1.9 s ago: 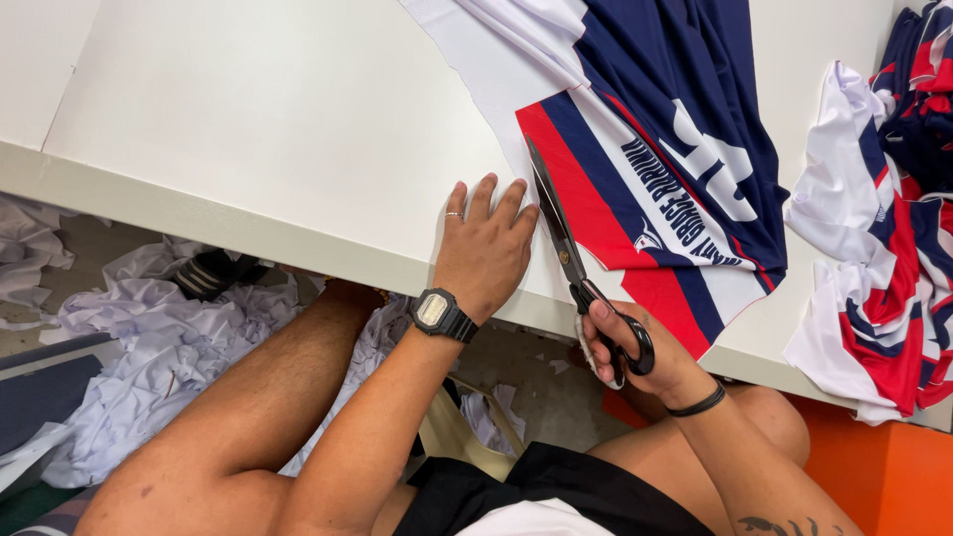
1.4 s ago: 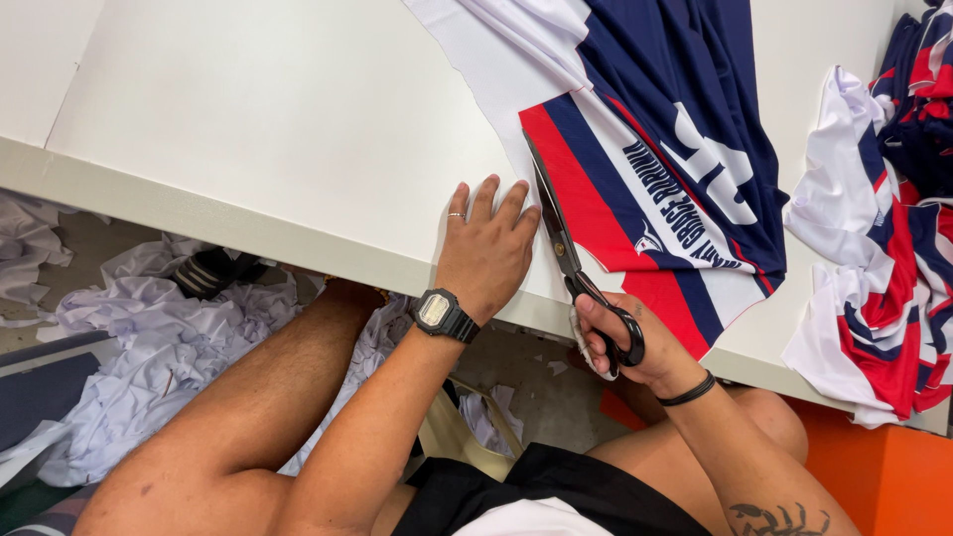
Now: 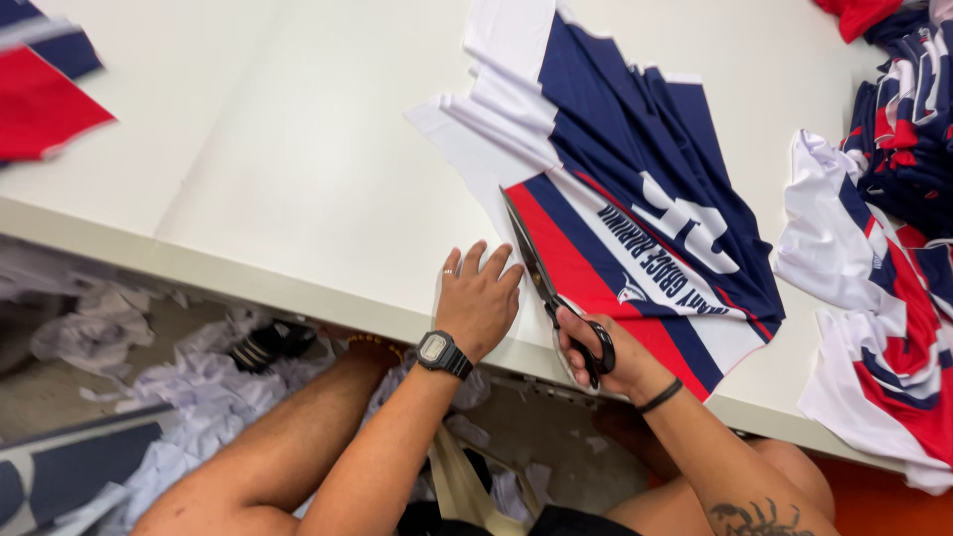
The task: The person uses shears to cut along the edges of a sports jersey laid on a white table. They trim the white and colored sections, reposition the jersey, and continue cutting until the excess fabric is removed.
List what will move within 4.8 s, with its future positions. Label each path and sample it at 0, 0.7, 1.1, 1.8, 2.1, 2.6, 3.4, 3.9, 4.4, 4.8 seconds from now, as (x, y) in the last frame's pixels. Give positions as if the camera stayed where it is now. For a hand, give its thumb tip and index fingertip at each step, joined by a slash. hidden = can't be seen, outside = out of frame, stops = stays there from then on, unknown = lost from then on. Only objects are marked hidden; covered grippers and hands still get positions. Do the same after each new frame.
black-handled tailor shears: (551, 298) (670, 346) (742, 376) (936, 85) (883, 134) (817, 197) (644, 282) (682, 392) (615, 453) (604, 419)
navy, red and white number 25 jersey panel: (625, 194) (656, 213) (633, 236) (645, 205) (733, 72) (656, 116) (660, 156) (641, 172) (623, 199) (609, 207)
left hand: (511, 291)/(516, 267) (431, 209)/(421, 186) (392, 310)/(389, 304) outside (266, 95)/(305, 49) (533, 306)/(539, 296) (535, 340)/(532, 300) (561, 358)/(564, 329) (573, 349)/(570, 333) (576, 347)/(571, 328)
right hand: (563, 310)/(566, 348) (691, 393)/(714, 382) (728, 433)/(746, 421) (909, 106)/(932, 109) (912, 124)/(947, 122) (807, 257)/(824, 250) (655, 334)/(682, 303) (677, 467)/(671, 455) (644, 518)/(618, 529) (619, 477)/(604, 491)

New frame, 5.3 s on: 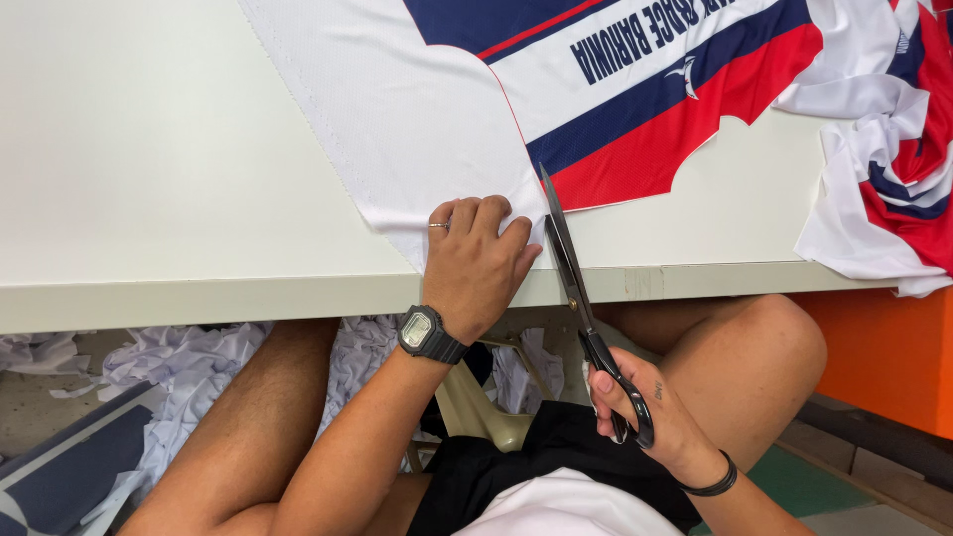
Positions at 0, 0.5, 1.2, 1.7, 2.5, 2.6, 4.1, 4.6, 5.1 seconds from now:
black-handled tailor shears: (582, 313) (588, 311) (584, 281) (580, 270) (577, 264) (576, 245) (573, 216) (571, 199) (574, 196)
navy, red and white number 25 jersey panel: (543, 48) (541, 45) (554, 1) (555, 1) outside outside outside outside outside
right hand: (596, 371)/(594, 390) (599, 367)/(605, 391) (609, 327)/(602, 356) (601, 312)/(605, 353) (599, 305)/(600, 341) (601, 286)/(598, 323) (601, 252)/(602, 293) (595, 232)/(607, 271) (592, 235)/(622, 269)

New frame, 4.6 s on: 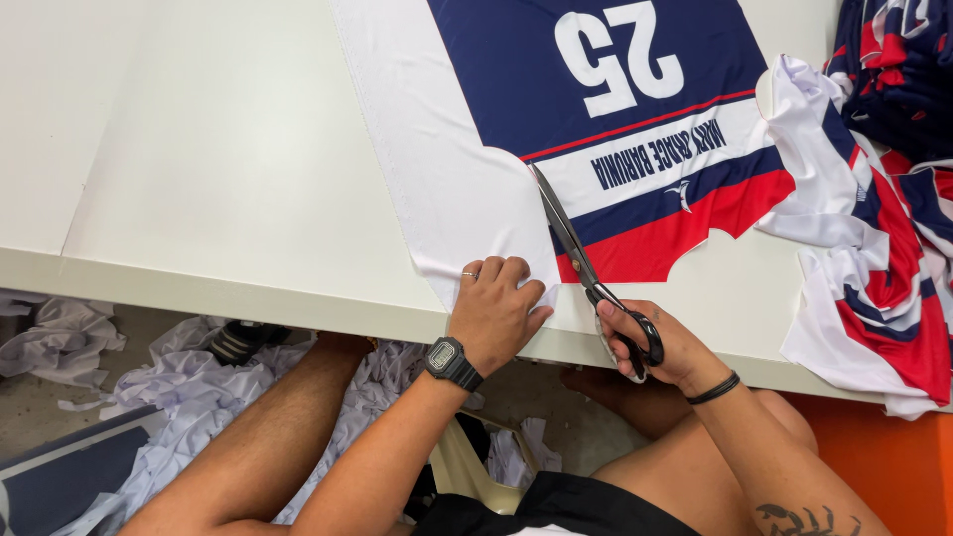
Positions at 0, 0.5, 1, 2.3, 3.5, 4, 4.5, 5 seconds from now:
black-handled tailor shears: (584, 271) (587, 269) (601, 266) (624, 236) (618, 200) (614, 190) (613, 184) (610, 170)
navy, red and white number 25 jersey panel: (593, 89) (603, 89) (625, 80) (641, 78) (630, 63) (626, 63) stops
left hand: (546, 312)/(534, 293) (546, 312)/(536, 295) (553, 319)/(543, 300) (518, 255)/(468, 206) (512, 253)/(461, 204) stops
right hand: (603, 300)/(611, 336) (600, 302)/(624, 335) (615, 303)/(637, 331) (642, 272)/(679, 283) (646, 221)/(679, 235) (642, 207)/(670, 220) (643, 205)/(668, 209) (644, 186)/(660, 194)

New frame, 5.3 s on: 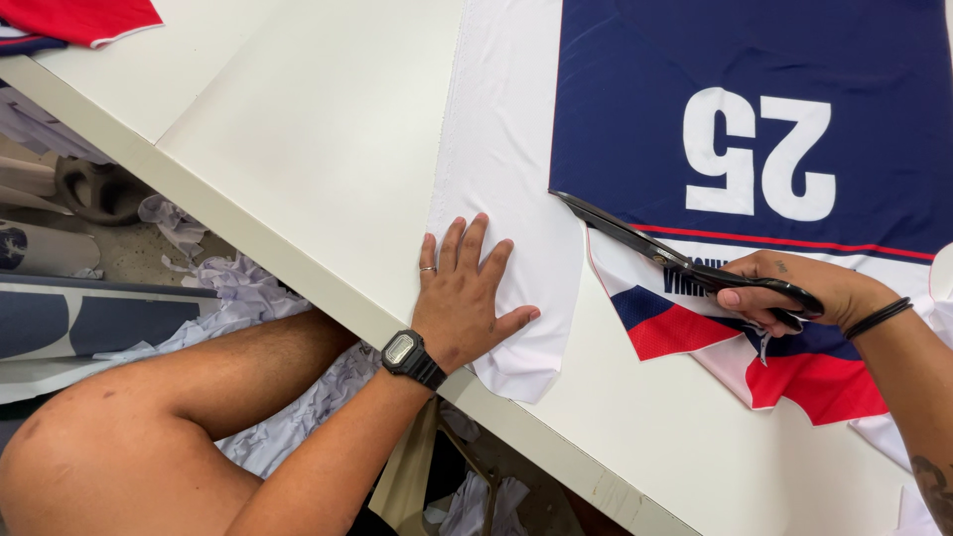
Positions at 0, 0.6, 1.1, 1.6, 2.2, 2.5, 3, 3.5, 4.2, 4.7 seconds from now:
black-handled tailor shears: (679, 262) (680, 256) (675, 253) (737, 268) (771, 467) (577, 477) (582, 446) (587, 432) (584, 430) (579, 396)
navy, red and white number 25 jersey panel: (733, 152) (737, 155) (745, 147) (735, 164) (724, 240) (724, 215) (708, 254) (709, 252) (705, 245) (703, 239)
left hand: (533, 312)/(504, 244) (533, 314)/(506, 244) (532, 311)/(504, 243) (555, 339)/(530, 268) (464, 270)/(463, 228) (471, 329)/(472, 286) (503, 318)/(491, 255) (505, 323)/(487, 258) stops
right hand: (712, 295)/(742, 310) (709, 295)/(740, 303) (718, 293)/(750, 301) (718, 348)/(765, 344) (704, 511)/(732, 511) outside (591, 495)/(579, 527) (592, 473)/(584, 507) (587, 471)/(578, 508) (582, 432)/(576, 469)

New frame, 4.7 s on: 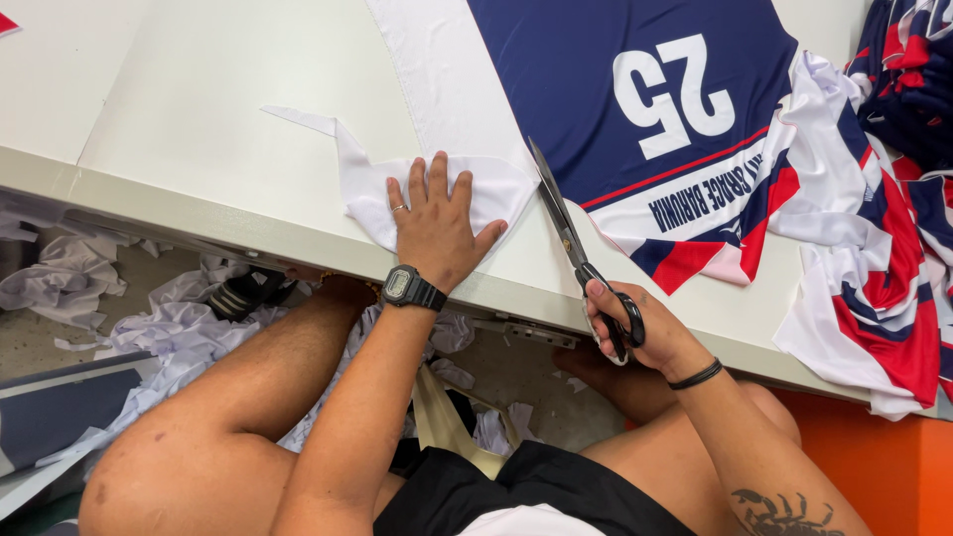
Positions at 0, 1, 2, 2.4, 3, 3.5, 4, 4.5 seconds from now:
black-handled tailor shears: (579, 259) (569, 237) (556, 200) (553, 196) (540, 165) (541, 155) (537, 148) (529, 120)
navy, red and white number 25 jersey panel: (640, 101) (636, 89) (639, 83) (642, 81) (644, 66) (647, 64) stops
right hand: (593, 281)/(592, 315) (582, 254)/(585, 292) (570, 212)/(571, 253) (565, 208)/(571, 249) (548, 170)/(554, 217) (554, 158)/(556, 209) (549, 153)/(554, 203) (538, 113)/(546, 164)

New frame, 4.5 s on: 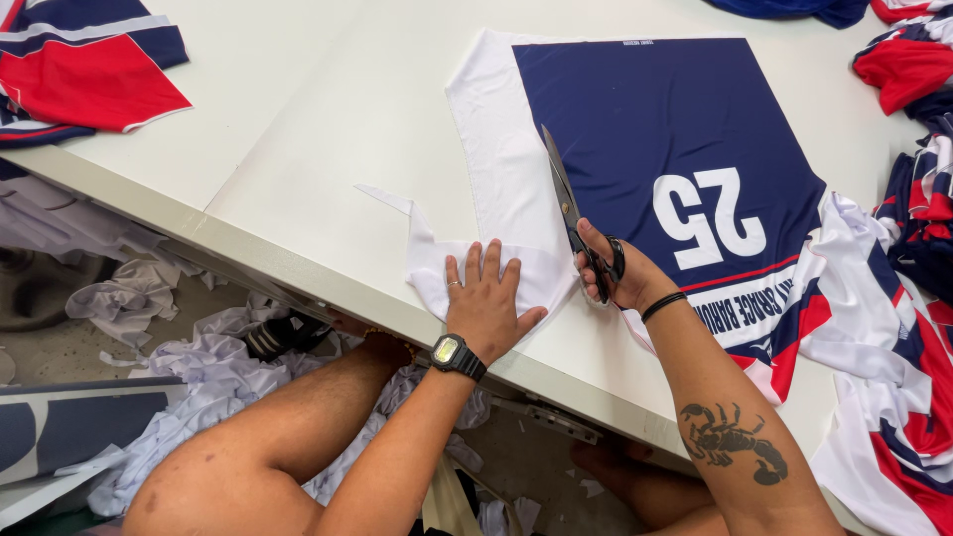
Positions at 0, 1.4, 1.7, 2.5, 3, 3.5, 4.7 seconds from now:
black-handled tailor shears: (573, 222) (563, 196) (556, 178) (549, 155) (546, 146) (543, 135) (535, 118)
navy, red and white number 25 jersey panel: (677, 185) (676, 186) (679, 180) (675, 179) (673, 171) (673, 163) (665, 160)
right hand: (582, 218)/(584, 260) (568, 191)/(572, 236) (560, 168)/(563, 210) (553, 141)/(556, 182) (547, 140)/(554, 179) (540, 129)/(552, 164) (541, 104)/(548, 143)

